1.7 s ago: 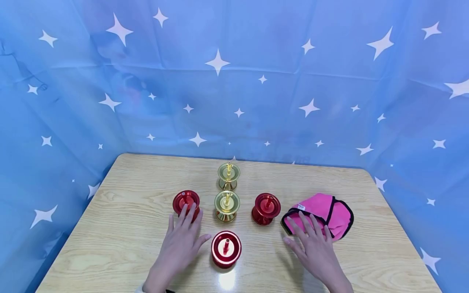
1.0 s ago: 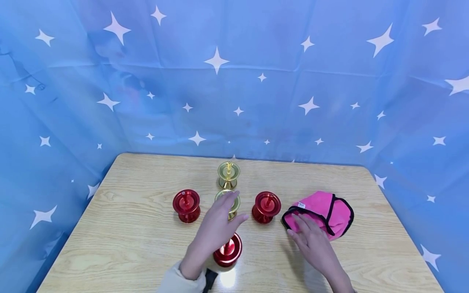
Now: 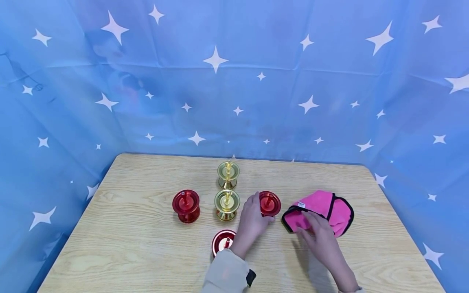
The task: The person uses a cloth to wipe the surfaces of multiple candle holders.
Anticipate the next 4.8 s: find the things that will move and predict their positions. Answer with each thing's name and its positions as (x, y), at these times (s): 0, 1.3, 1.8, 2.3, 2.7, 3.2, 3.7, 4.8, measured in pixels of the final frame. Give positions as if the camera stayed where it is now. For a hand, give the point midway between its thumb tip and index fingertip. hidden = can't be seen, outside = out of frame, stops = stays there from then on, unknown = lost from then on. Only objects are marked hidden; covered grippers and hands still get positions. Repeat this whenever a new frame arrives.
red metallic candle holder: (268, 206) (269, 207) (273, 204) (275, 203) (278, 203) (279, 205) (279, 209) (277, 210)
pink cloth with black trim: (322, 212) (324, 215) (327, 214) (312, 206) (302, 195) (295, 200) (292, 204) (291, 202)
left hand: (272, 205) (272, 209) (279, 205) (281, 204) (287, 203) (289, 203) (290, 208) (290, 207)
right hand: (306, 221) (307, 214) (312, 220) (320, 204) (318, 197) (305, 202) (298, 208) (296, 211)

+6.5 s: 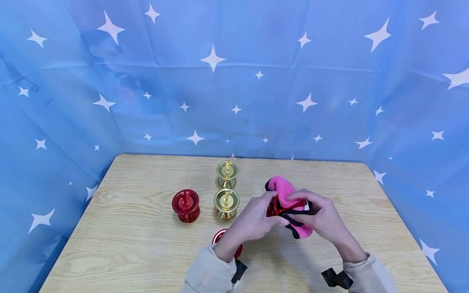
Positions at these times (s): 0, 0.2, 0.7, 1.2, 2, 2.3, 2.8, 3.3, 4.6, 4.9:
red metallic candle holder: (276, 209) (277, 209) (274, 201) (273, 196) (273, 197) (275, 198) (277, 193) (270, 191) (249, 191) (249, 203)
pink cloth with black trim: (289, 203) (289, 203) (308, 198) (290, 204) (287, 214) (287, 208) (285, 210) (284, 207) (267, 204) (267, 200)
left hand: (291, 206) (291, 207) (283, 198) (283, 195) (283, 197) (285, 198) (284, 190) (282, 193) (257, 187) (258, 195)
right hand: (295, 208) (296, 208) (321, 188) (298, 200) (296, 200) (297, 192) (298, 189) (294, 187) (274, 190) (273, 193)

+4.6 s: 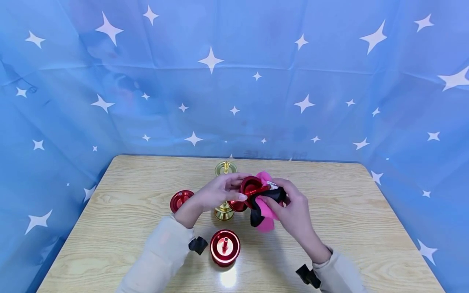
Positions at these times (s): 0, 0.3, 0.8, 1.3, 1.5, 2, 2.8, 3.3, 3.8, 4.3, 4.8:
red metallic candle holder: (247, 191) (247, 203) (245, 191) (246, 189) (246, 190) (248, 206) (243, 192) (248, 210) (243, 199) (236, 186) (245, 189)
pink cloth with black trim: (265, 204) (265, 201) (262, 209) (259, 212) (258, 213) (263, 194) (258, 210) (262, 195) (263, 208) (264, 199) (262, 203)
left hand: (255, 187) (256, 196) (250, 183) (254, 187) (254, 189) (257, 199) (252, 190) (257, 201) (253, 195) (242, 174) (247, 173)

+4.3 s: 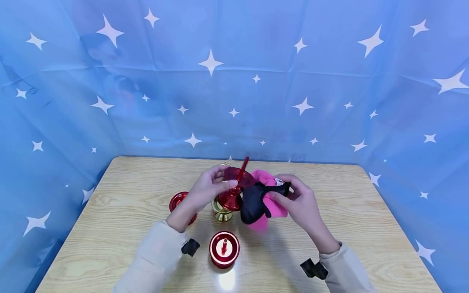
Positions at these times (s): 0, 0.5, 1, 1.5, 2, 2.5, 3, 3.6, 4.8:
red metallic candle holder: (236, 187) (245, 191) (251, 188) (252, 187) (254, 190) (250, 191) (255, 193) (249, 189) (251, 190)
pink cloth with black trim: (263, 200) (261, 204) (265, 203) (264, 203) (268, 205) (264, 204) (270, 207) (266, 206) (265, 208)
left hand: (241, 175) (247, 174) (253, 188) (254, 191) (253, 194) (255, 197) (253, 197) stops
right hand: (276, 188) (267, 193) (273, 191) (274, 188) (274, 191) (269, 193) (275, 195) (274, 190) (271, 192)

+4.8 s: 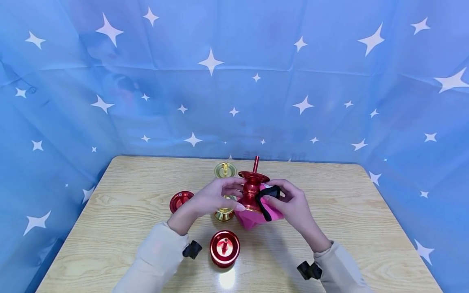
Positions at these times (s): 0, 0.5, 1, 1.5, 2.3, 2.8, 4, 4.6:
left hand: (252, 193) (255, 192) (254, 194) (253, 192) (257, 193) (251, 193) (250, 178) (249, 185)

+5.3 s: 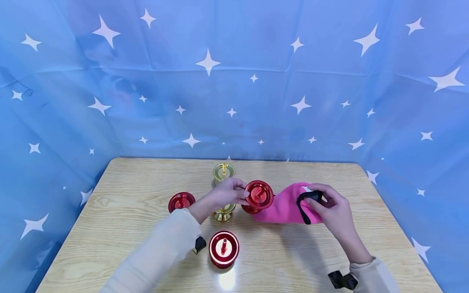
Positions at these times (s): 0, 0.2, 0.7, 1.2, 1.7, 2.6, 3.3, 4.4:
red metallic candle holder: (257, 197) (259, 200) (259, 206) (259, 207) (263, 206) stops
pink cloth with black trim: (291, 205) (296, 205) (305, 204) (306, 204) (307, 204) (319, 204) (316, 206) (304, 203)
red metallic candle holder: (224, 249) (224, 249) (224, 249) (224, 249) (224, 249) (224, 249) (224, 249) (253, 218)
left hand: (255, 193) (258, 197) (260, 203) (258, 206) (257, 203) (233, 197) (222, 241) (250, 210)
right hand: (313, 193) (320, 193) (332, 193) (334, 192) (335, 192) (347, 194) (341, 197) (325, 194)

